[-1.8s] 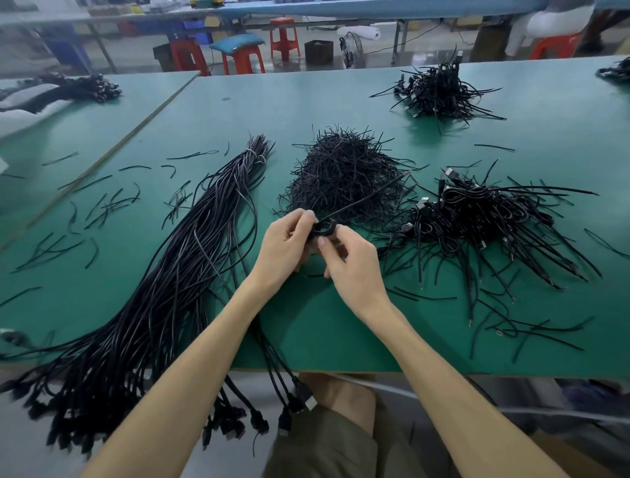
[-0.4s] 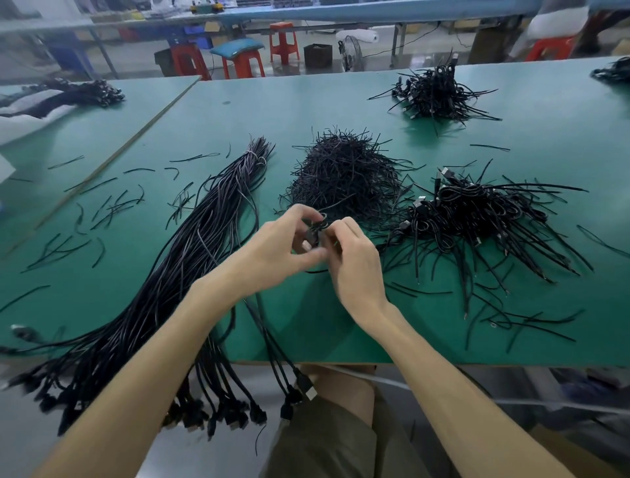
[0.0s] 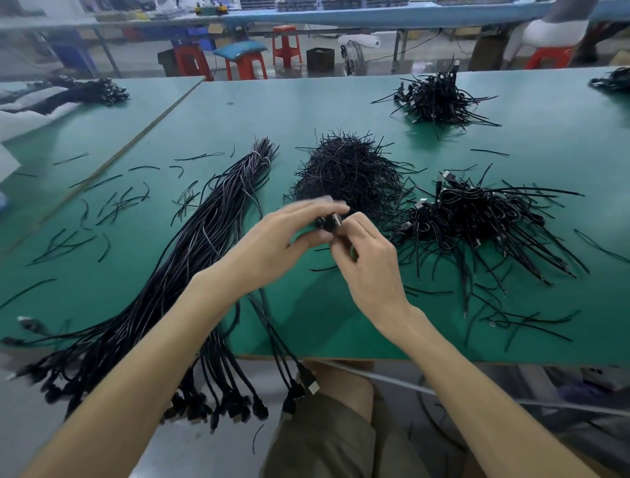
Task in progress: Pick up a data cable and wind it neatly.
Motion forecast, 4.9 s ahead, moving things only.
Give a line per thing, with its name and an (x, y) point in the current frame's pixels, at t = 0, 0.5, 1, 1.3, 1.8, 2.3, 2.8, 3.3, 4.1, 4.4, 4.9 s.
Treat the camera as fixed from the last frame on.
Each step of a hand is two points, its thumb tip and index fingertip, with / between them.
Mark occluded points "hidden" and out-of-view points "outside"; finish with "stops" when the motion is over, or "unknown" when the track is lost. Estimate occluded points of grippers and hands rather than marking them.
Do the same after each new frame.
black USB data cable: (330, 223) (336, 225) (333, 243) (318, 266) (355, 250) (442, 214) (452, 220) hidden hidden hidden hidden
left hand: (329, 235)/(343, 212) (336, 219)/(319, 247) (337, 233)/(329, 249) (336, 246)/(310, 272) (351, 247)/(343, 266) (276, 222)/(275, 217) (255, 232)/(240, 229) (250, 235)/(244, 229) (264, 239)/(261, 258) (244, 226)/(240, 238) (249, 244)/(243, 218)
right hand: (335, 235)/(336, 241) (347, 235)/(349, 249) (351, 240)/(355, 254) (345, 254)/(343, 265) (363, 261)/(361, 235) (447, 220)/(450, 208) (444, 242)/(465, 218) (425, 247)/(429, 221) (284, 256)/(261, 219) (261, 252)/(260, 216) (277, 272)/(271, 251)

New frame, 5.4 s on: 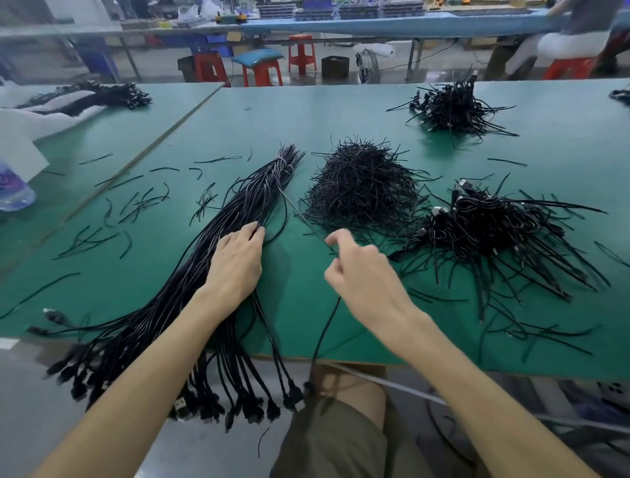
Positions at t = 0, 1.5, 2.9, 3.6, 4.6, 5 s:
black USB data cable: (337, 258) (406, 240) (336, 273) (378, 276) (378, 263) (361, 305)
left hand: (243, 249)/(258, 219) (378, 245)/(384, 254) (297, 224)/(309, 222) (364, 291)/(358, 302) (348, 256)/(373, 244) (322, 223)/(325, 270)
right hand: (338, 262)/(328, 241) (451, 253)/(444, 241) (387, 298)/(377, 291) (390, 259)/(375, 250) (417, 263)/(413, 248) (389, 277)/(390, 269)

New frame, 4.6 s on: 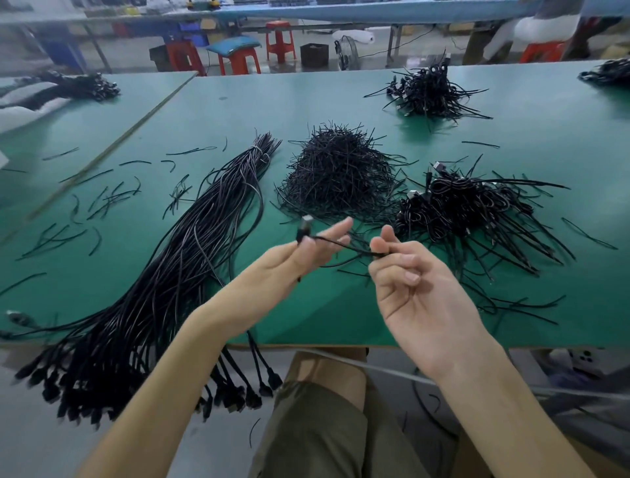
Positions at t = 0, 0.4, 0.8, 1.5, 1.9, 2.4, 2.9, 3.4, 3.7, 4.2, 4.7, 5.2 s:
black USB data cable: (349, 247) (333, 289) (325, 250) (335, 265) (323, 266) (298, 260) (311, 267) (310, 281) (307, 272) (315, 270) (321, 275) (322, 264)
left hand: (319, 241)/(346, 229) (288, 208)/(291, 255) (311, 238)/(330, 229) (335, 259)/(338, 315) (316, 240)/(344, 255) (290, 226)/(296, 245) (310, 234)/(301, 270) (319, 242)/(318, 284) (316, 284)/(340, 289) (327, 282)/(337, 286) (316, 295)/(342, 295) (328, 263)/(333, 287)
right hand: (387, 245)/(383, 231) (363, 261)/(363, 253) (345, 249)/(345, 234) (355, 242)/(356, 231) (341, 257)/(338, 242) (330, 295)/(318, 281) (301, 306)/(320, 261) (301, 312)/(311, 247) (301, 307)/(302, 260) (315, 306)/(313, 253) (313, 298)/(310, 260) (309, 292)/(310, 252)

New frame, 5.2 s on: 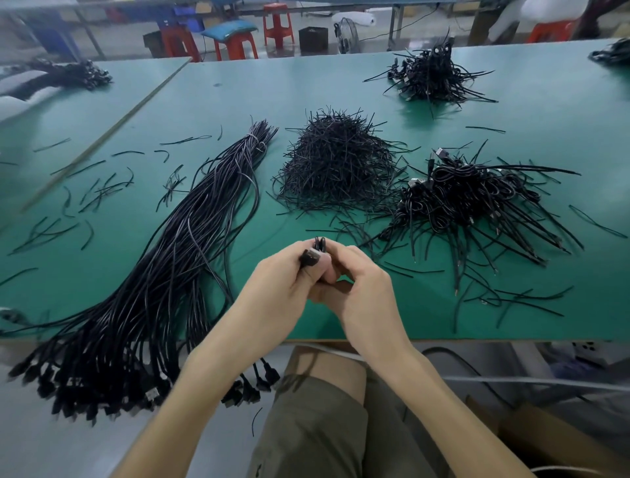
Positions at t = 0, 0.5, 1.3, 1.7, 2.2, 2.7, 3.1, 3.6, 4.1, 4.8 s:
black USB data cable: (317, 257) (315, 260) (318, 280) (315, 273) (315, 249) (276, 181) (282, 187) (286, 187) stops
left hand: (324, 256)/(328, 281) (321, 255)/(329, 278) (316, 268)/(308, 284) (308, 259)/(295, 281) (313, 240)/(302, 271) (275, 188)/(280, 212) (279, 191)/(287, 216) (281, 191)/(289, 217) (284, 192)/(292, 214) (286, 193)/(292, 216)
right hand: (304, 285)/(305, 245) (307, 281)/(307, 247) (330, 284)/(314, 279) (342, 294)/(316, 247) (340, 259)/(320, 241) (328, 227)/(336, 229) (334, 224)/(337, 228) (349, 221)/(352, 208) (340, 227)/(343, 213) (342, 215)/(336, 209)

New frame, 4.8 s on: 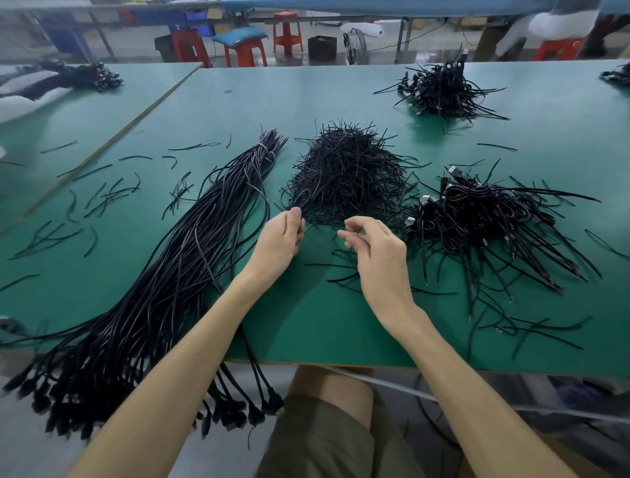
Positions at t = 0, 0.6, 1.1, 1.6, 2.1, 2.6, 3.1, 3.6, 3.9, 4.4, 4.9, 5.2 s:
black USB data cable: (300, 203) (308, 205) (313, 205) (324, 214) (321, 213) (319, 215) (333, 227) (326, 227) (324, 231) (318, 233) (318, 227) (327, 222)
black twist tie: (346, 237) (354, 226) (334, 217) (336, 216) (328, 223) (320, 226) (322, 227) (317, 232) (315, 236) (311, 241) (312, 238) (323, 233)
left hand: (297, 207)/(302, 230) (302, 210)/(303, 236) (305, 211)/(305, 236) (312, 216)/(311, 244) (311, 213)/(311, 242) (309, 211)/(306, 241) (321, 224)/(310, 252) (310, 222)/(305, 251) (306, 221)/(293, 258) (303, 221)/(297, 249) (306, 218)/(298, 247) (313, 222)/(318, 248)
right hand: (354, 232)/(347, 225) (361, 224)/(357, 224) (341, 220)/(336, 212) (347, 220)/(342, 210) (339, 226)/(333, 218) (329, 228)/(331, 225) (319, 228)/(317, 217) (315, 233)/(312, 216) (315, 239)/(314, 235) (315, 248)/(315, 244) (317, 240)/(320, 245) (335, 233)/(334, 241)

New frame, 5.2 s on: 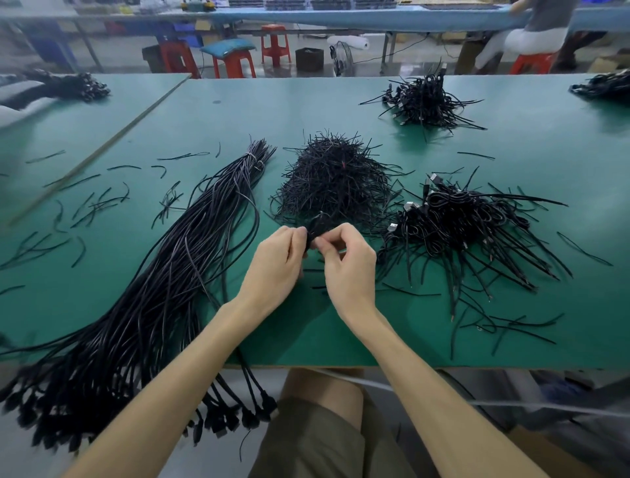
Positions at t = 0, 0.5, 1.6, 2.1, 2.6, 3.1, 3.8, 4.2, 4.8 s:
black USB data cable: (315, 229) (308, 229) (316, 257) (334, 264) (305, 264) (326, 266) (337, 254) (355, 247) (393, 178)
black twist tie: (311, 239) (319, 235) (322, 257) (336, 262) (314, 260) (332, 264) (337, 260) hidden hidden
left hand: (301, 228)/(307, 254) (316, 237)/(311, 225) (319, 249)/(291, 272) (322, 272)/(317, 241) (307, 240)/(297, 276) (318, 269)/(331, 258) (334, 249)/(319, 271) (351, 256)/(350, 264) (332, 242)/(332, 243)
right hand: (322, 239)/(322, 247) (318, 248)/(310, 245) (340, 265)/(336, 268) (343, 263)/(342, 263) (331, 263)/(328, 267) (348, 273)/(341, 269) (342, 264)/(349, 270) (363, 260)/(359, 233) (414, 195)/(398, 172)

